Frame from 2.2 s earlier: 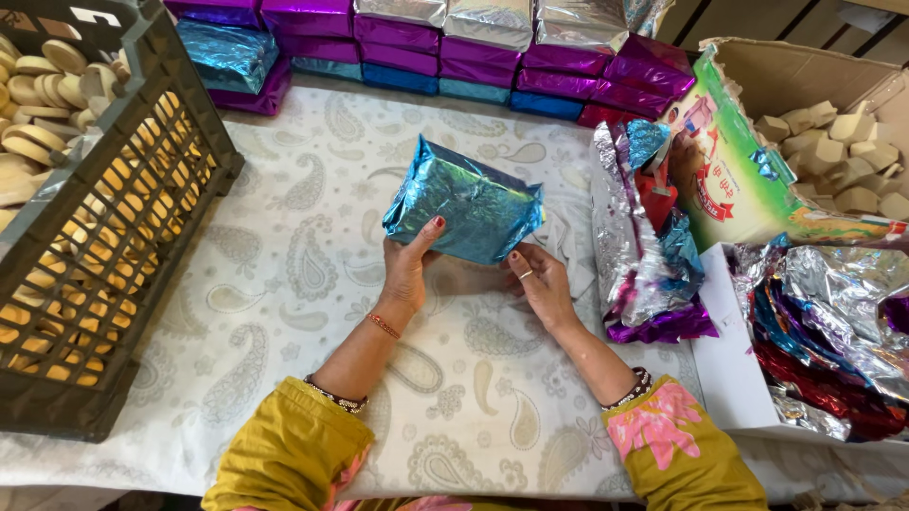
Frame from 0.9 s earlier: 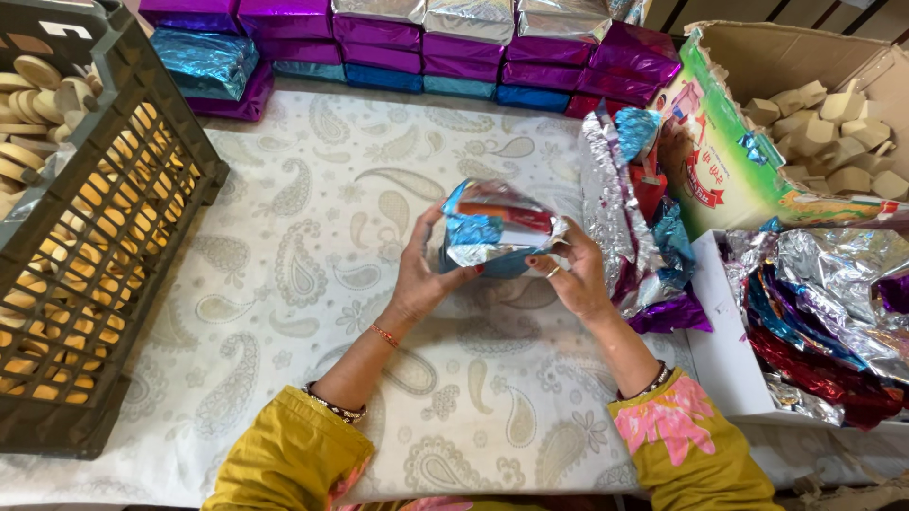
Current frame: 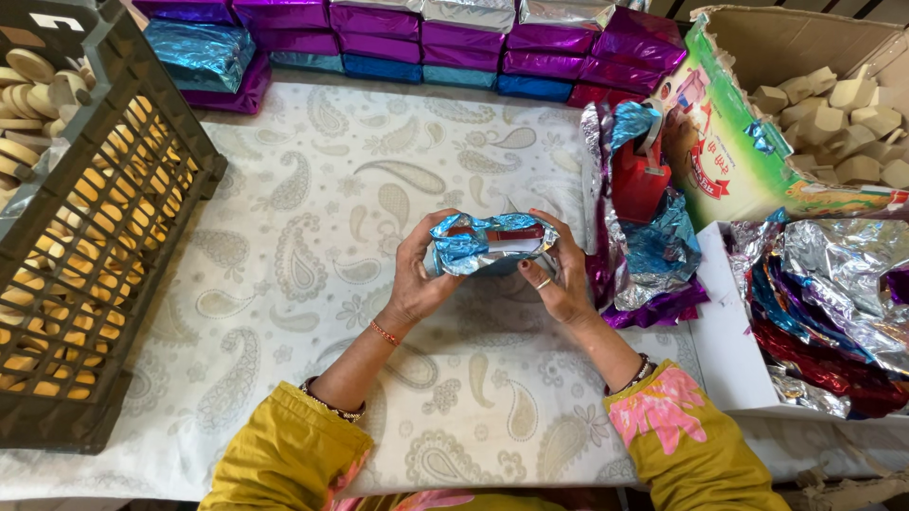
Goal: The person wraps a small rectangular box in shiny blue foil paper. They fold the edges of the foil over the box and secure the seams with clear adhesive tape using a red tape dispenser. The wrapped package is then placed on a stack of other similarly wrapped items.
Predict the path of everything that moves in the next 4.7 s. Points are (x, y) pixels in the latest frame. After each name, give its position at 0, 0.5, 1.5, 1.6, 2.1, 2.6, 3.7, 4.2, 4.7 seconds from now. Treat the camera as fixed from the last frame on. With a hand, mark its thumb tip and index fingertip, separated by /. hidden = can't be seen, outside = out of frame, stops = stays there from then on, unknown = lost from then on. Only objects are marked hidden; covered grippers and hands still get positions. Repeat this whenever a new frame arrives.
box wrapped in shiny blue foil: (490, 248) (498, 256) (515, 270) (521, 271) (511, 263) (504, 266) stops
left hand: (470, 265)/(464, 221) (466, 244)/(463, 220) (505, 316)/(497, 301) (521, 327)/(507, 311) (540, 295)/(541, 280) outside (522, 476)/(576, 487) (537, 477)/(586, 488) outside
right hand: (520, 263)/(533, 214) (506, 281)/(527, 219) (508, 294)/(528, 231) (509, 291)/(529, 230) (523, 303)/(530, 231) (503, 292)/(529, 233) stops

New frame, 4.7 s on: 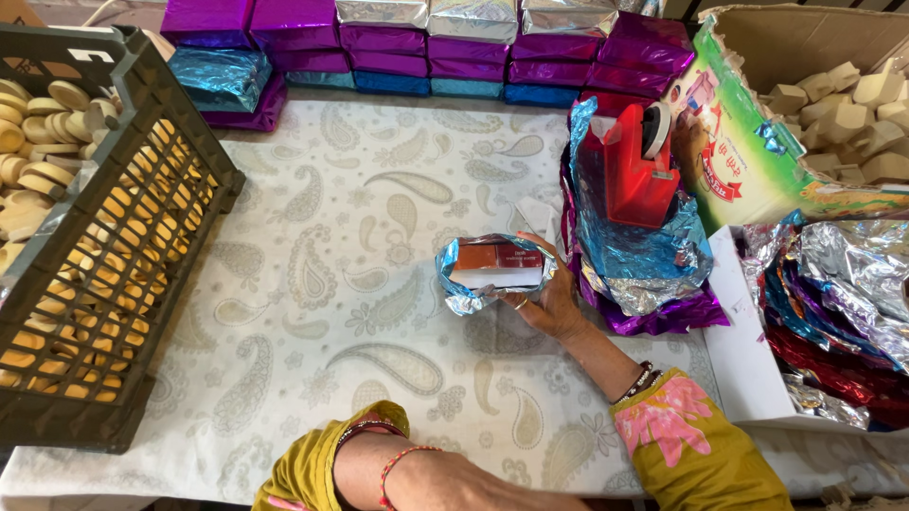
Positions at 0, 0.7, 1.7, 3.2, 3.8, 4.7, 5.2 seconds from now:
left hand: outside outside outside (348, 253)/(350, 249) (332, 262)/(342, 248) (309, 250)/(292, 239) (319, 256)/(283, 228)

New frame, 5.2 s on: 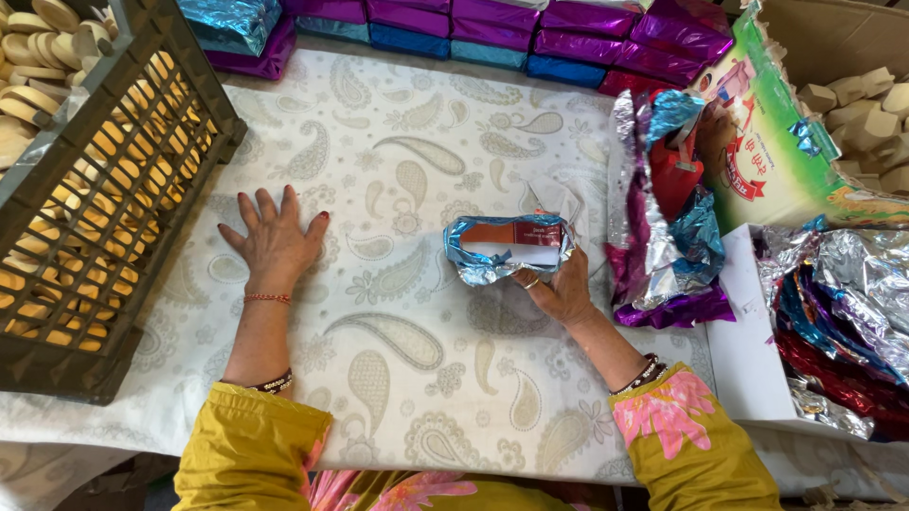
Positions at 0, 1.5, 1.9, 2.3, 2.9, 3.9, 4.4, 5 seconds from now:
left hand: (325, 219)/(288, 186) (496, 258)/(462, 198) (488, 256)/(469, 217) (487, 258)/(470, 225) (485, 231)/(478, 193) outside (588, 260)/(571, 219) (583, 266)/(557, 235)
right hand: (510, 270)/(529, 225) (521, 265)/(565, 210) (538, 259)/(572, 220) (543, 261)/(574, 220) (532, 264)/(565, 214) (531, 263)/(562, 215) (537, 262)/(561, 212) (517, 262)/(553, 211)

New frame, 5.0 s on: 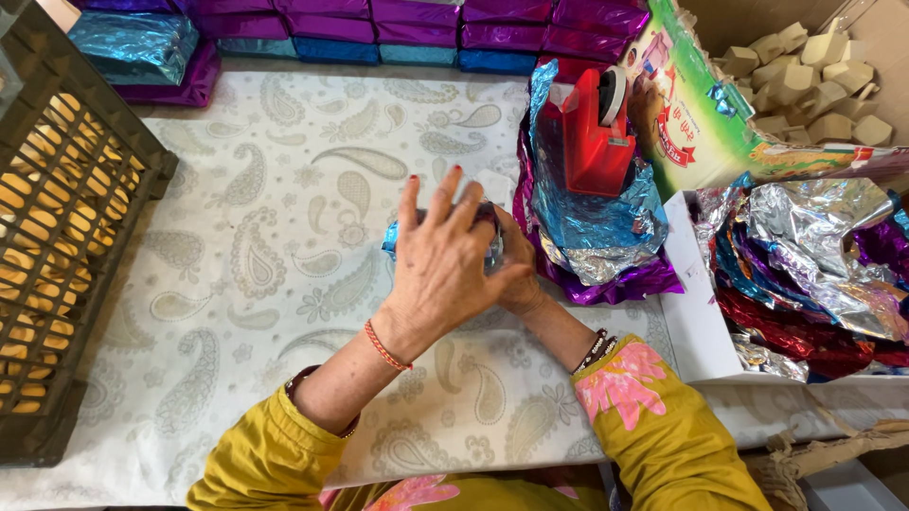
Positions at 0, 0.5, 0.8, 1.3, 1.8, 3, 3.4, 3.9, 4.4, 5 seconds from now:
box wrapped in shiny blue foil: (447, 240) (454, 239) (443, 231) (443, 241) (433, 243) (426, 242) (426, 234) (431, 224) (431, 223) (414, 226)
left hand: (513, 259)/(484, 230) (465, 257)/(426, 217) (425, 253)/(382, 212) (428, 265)/(399, 220) (427, 267)/(384, 225) (418, 270)/(383, 200) (423, 261)/(397, 204) (414, 250)/(377, 217) (415, 253)/(384, 226) (380, 233)/(350, 212)
right hand: (459, 262)/(487, 207) (463, 268)/(500, 206) (468, 260)/(502, 207) (468, 263)/(494, 213) (424, 210)/(431, 182) (427, 266)/(401, 189) (428, 241)/(436, 214) (408, 263)/(411, 216) (414, 242)/(419, 228) (486, 192)/(487, 181)

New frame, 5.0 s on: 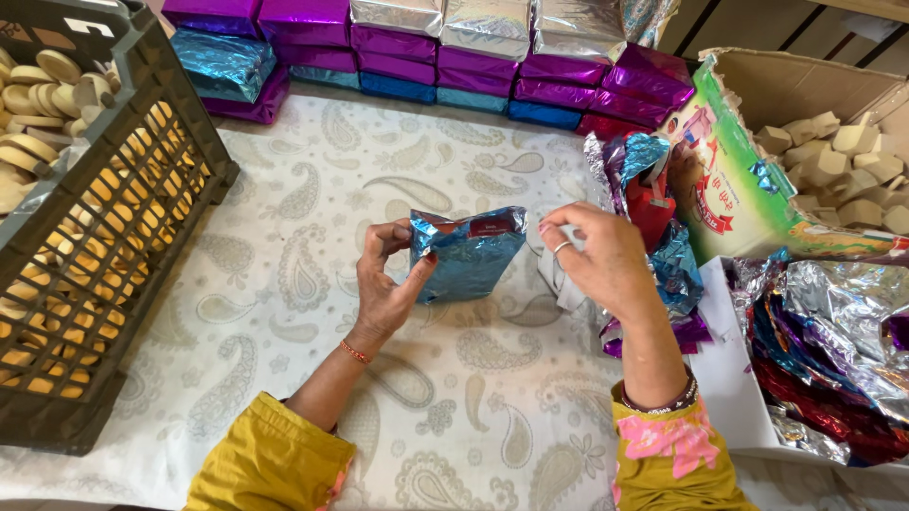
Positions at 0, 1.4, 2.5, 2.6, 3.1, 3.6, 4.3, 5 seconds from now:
left hand: (433, 257)/(407, 235) (449, 274)/(441, 258) (448, 269)/(440, 255) (449, 263)/(440, 250) (453, 234)/(446, 212) (453, 241)/(443, 237) stops
right hand: (543, 230)/(544, 220) (518, 245)/(518, 210) (503, 258)/(505, 245) (501, 254)/(506, 238) (502, 242)/(500, 216) (509, 240)/(496, 215) (501, 241)/(494, 219) (536, 214)/(531, 217)

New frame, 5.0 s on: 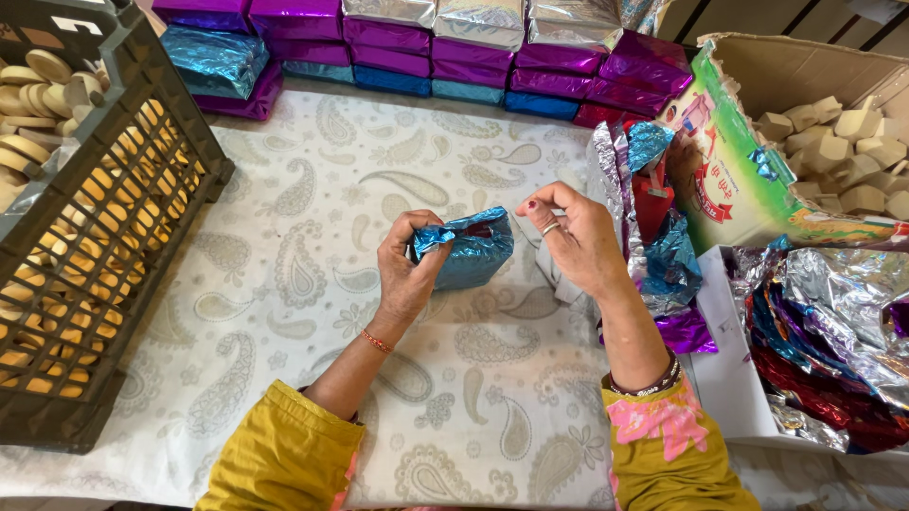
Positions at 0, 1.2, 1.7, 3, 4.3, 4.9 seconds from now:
left hand: (449, 236)/(441, 232) (421, 254)/(438, 225) (447, 242)/(445, 227) (438, 255)/(452, 250) (443, 251)/(446, 221) (431, 235)/(436, 224)
right hand: (530, 207)/(526, 210) (492, 237)/(507, 211) (489, 239)/(497, 198) (490, 242)/(492, 235) (488, 239)/(489, 224) (487, 236)/(490, 224)

